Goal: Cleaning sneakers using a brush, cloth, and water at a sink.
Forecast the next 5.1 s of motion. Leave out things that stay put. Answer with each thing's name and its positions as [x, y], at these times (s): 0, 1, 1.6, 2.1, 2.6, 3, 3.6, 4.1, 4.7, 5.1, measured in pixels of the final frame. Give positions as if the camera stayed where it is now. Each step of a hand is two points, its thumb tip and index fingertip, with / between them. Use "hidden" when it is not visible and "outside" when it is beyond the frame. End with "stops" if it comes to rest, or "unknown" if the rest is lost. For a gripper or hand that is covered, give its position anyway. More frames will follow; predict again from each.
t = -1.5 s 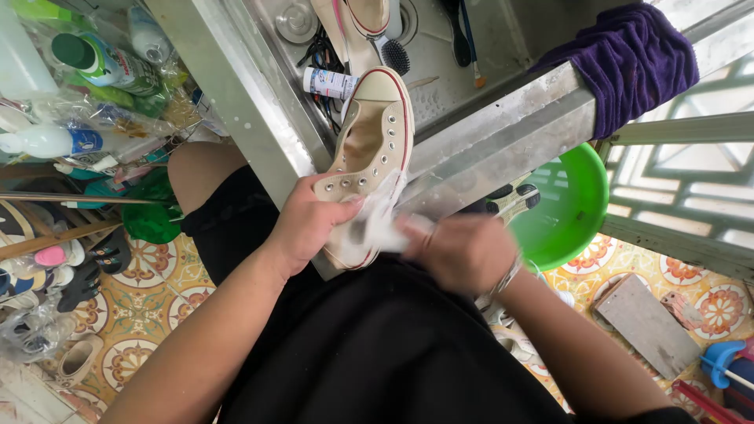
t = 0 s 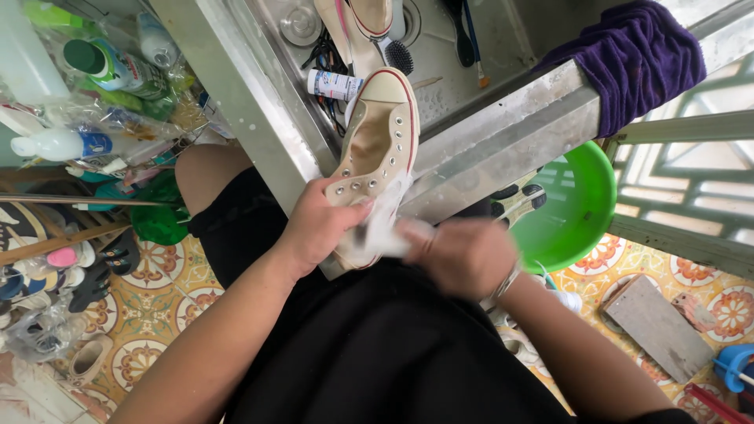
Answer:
cream high-top sneaker with red stripe: [377, 165] [379, 164] [378, 166] [372, 163] [376, 161] [377, 160] [378, 161] [370, 167] [361, 160] [364, 166]
white scrub brush with grey bristles: [389, 236] [375, 264] [413, 206] [477, 175] [367, 316] [358, 329] [383, 250] [437, 206] [406, 210] [365, 246]
left hand: [370, 205]/[380, 193] [375, 197]/[382, 190] [374, 201]/[384, 193] [359, 192]/[369, 184] [354, 180]/[368, 182] [353, 177]/[365, 179] [360, 180]/[379, 190] [341, 173]/[376, 185] [345, 178]/[390, 176] [341, 178]/[391, 188]
right hand: [427, 250]/[399, 227] [397, 284]/[381, 256] [432, 225]/[427, 197] [484, 206]/[476, 195] [382, 319]/[399, 285] [380, 326]/[396, 291] [398, 257]/[407, 194] [447, 237]/[456, 196] [421, 235]/[422, 193] [393, 270]/[379, 235]

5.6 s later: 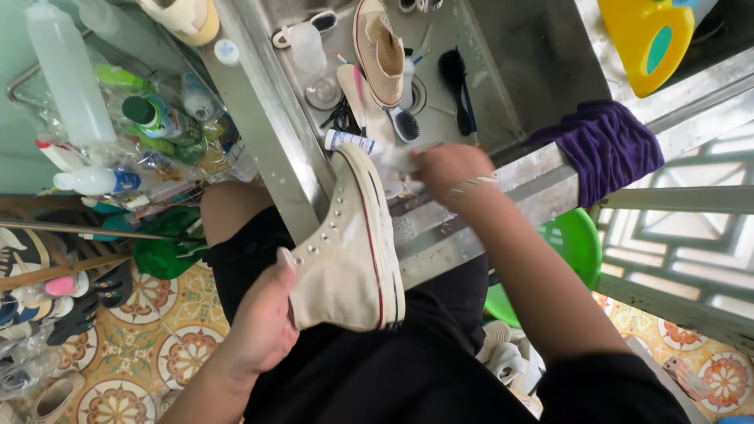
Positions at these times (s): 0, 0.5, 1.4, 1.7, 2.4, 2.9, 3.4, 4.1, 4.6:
cream high-top sneaker with red stripe: [353, 247] [348, 248] [395, 196] [401, 200] [401, 212] [409, 213] [413, 210] [416, 208] [411, 200]
white scrub brush with grey bristles: [398, 160] [401, 184] [410, 250] [418, 250] [449, 243] [474, 240] [454, 259] [423, 273] [469, 211]
left hand: [285, 254]/[338, 250] [291, 274]/[327, 261] [376, 215]/[408, 208] [379, 217]/[412, 214] [415, 272]/[426, 243] [412, 282]/[429, 240] [404, 284]/[424, 235] [409, 263]/[419, 226] [433, 260]/[431, 222]
right hand: [415, 176]/[415, 164] [390, 180]/[398, 175] [424, 287]/[420, 249] [434, 281]/[432, 248] [466, 279]/[465, 246] [483, 270]/[487, 241] [472, 286]/[471, 262] [443, 298]/[434, 276] [473, 246]/[476, 223]

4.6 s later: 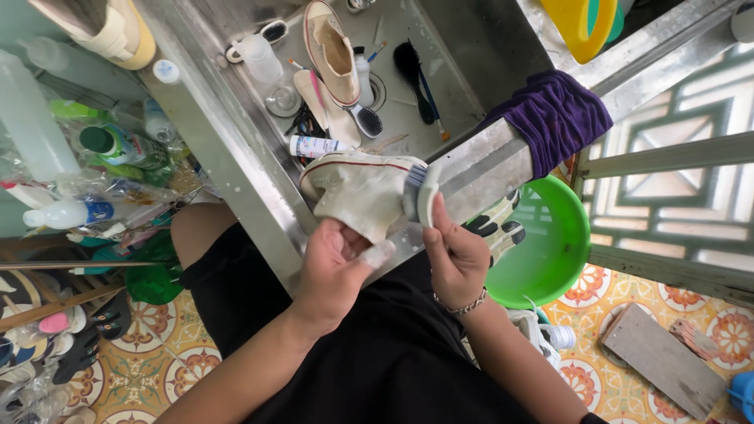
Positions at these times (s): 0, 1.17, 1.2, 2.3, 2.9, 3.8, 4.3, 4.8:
cream high-top sneaker with red stripe: [359, 191] [366, 192] [368, 189] [364, 211] [369, 219] [374, 223] [374, 218] [380, 203]
white scrub brush with grey bristles: [424, 194] [402, 223] [378, 249] [429, 129] [438, 187] [414, 220] [383, 260] [384, 265]
left hand: [388, 245]/[383, 210] [363, 253]/[363, 201] [362, 252]/[363, 199] [351, 204]/[370, 185] [359, 195]/[385, 191] [359, 193]/[389, 186] [355, 187]/[389, 183] [373, 190]/[397, 178]
right hand: [432, 228]/[433, 205] [440, 255]/[423, 232] [430, 263]/[414, 237] [415, 178]/[397, 175] [453, 218]/[453, 186] [435, 246]/[430, 219] [428, 266]/[414, 248] [412, 293]/[394, 270]

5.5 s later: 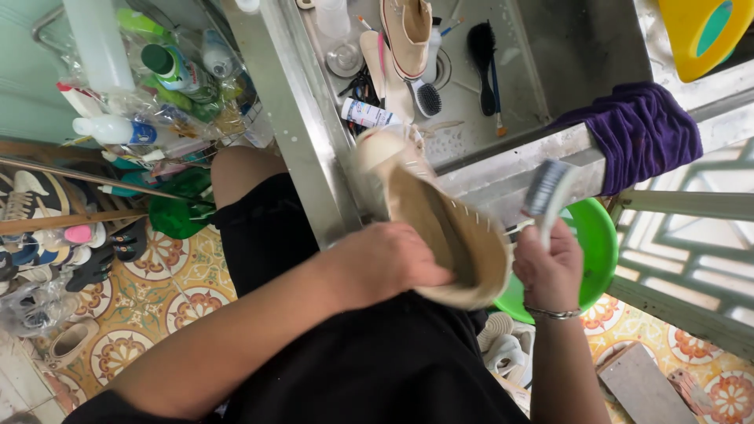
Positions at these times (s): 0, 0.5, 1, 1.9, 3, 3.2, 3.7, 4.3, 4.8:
cream high-top sneaker with red stripe: [430, 224] [381, 209] [370, 219] [411, 192] [507, 45] [514, 35] [507, 37] [498, 48] [501, 34]
white scrub brush with grey bristles: [548, 198] [469, 164] [433, 169] [511, 73] outside stops
left hand: [419, 277]/[437, 280] [335, 249]/[328, 247] [389, 220]/[393, 163] [417, 200]/[426, 143] outside outside outside outside outside
right hand: [529, 228]/[525, 212] [426, 205]/[438, 195] [416, 208]/[434, 188] [499, 122]/[518, 80] [494, 40]/[562, 4] [494, 38]/outside [486, 46]/[554, 1] [469, 62]/[545, 12] [473, 59]/[540, 7]

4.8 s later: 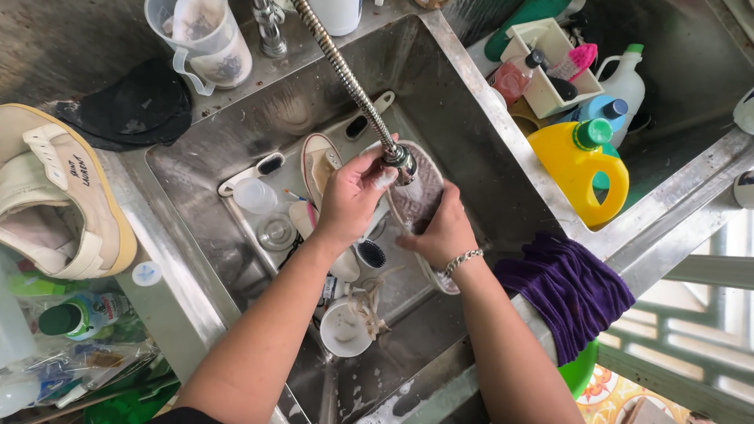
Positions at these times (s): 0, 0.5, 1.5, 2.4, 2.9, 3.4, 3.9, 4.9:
cream high-top sneaker with red stripe: [418, 214] [426, 187] [445, 175] [465, 182] [411, 228] [345, 305] [345, 306] [363, 283]
white scrub brush with grey bristles: [389, 216] [389, 216] hidden hidden hidden [389, 199] [410, 178] [356, 342]
flexible metal faucet hose with spray head: [392, 150] [398, 155] [392, 157] [360, 151] stops
left hand: [394, 170]/[395, 138] [396, 175]/[397, 142] [390, 177]/[392, 148] [410, 187]/[385, 217] [402, 263]/[414, 245] [327, 351]/[340, 300] [334, 356]/[349, 305] [371, 339]/[380, 302]
right hand: [399, 244]/[447, 183] [401, 210]/[454, 168] [471, 163]/[454, 159] [507, 162]/[480, 148] [456, 173]/[426, 184] [360, 220]/[373, 229] [424, 189]/[424, 194] [392, 352]/[386, 321]

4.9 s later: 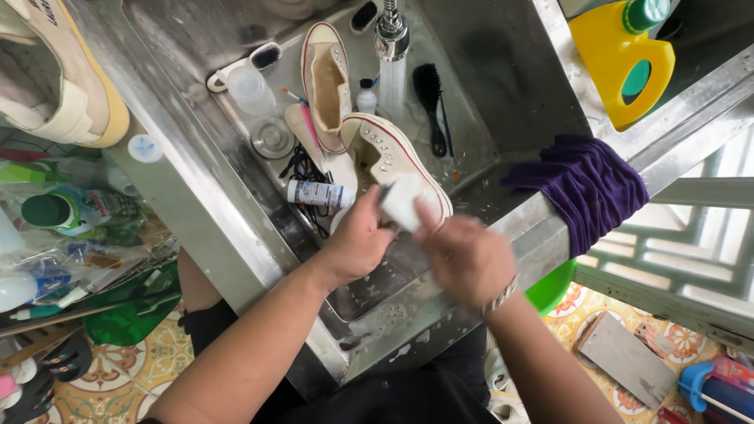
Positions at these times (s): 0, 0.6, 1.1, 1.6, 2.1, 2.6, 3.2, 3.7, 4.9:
cream high-top sneaker with red stripe: [392, 171] [402, 173] [398, 173] [397, 168] [428, 157] [396, 79] [410, 39] [402, 46] [444, 96]
white scrub brush with grey bristles: [403, 203] [392, 215] [396, 208] [404, 197] [459, 112] hidden hidden hidden hidden
left hand: [397, 226]/[408, 190] [396, 228]/[400, 198] [400, 229]/[405, 190] [405, 225]/[409, 180] [410, 196]/[427, 151] [371, 78]/[380, 77] [369, 56]/[376, 63] [384, 66]/[337, 41] [450, 131]/[453, 106]
right hand: [424, 232]/[420, 202] [430, 237]/[417, 203] [424, 235]/[417, 202] [424, 230]/[418, 196] [440, 144]/[445, 127] [407, 66]/[389, 80] [425, 43]/[418, 48] [416, 48]/[405, 52] [472, 50]/[440, 86]

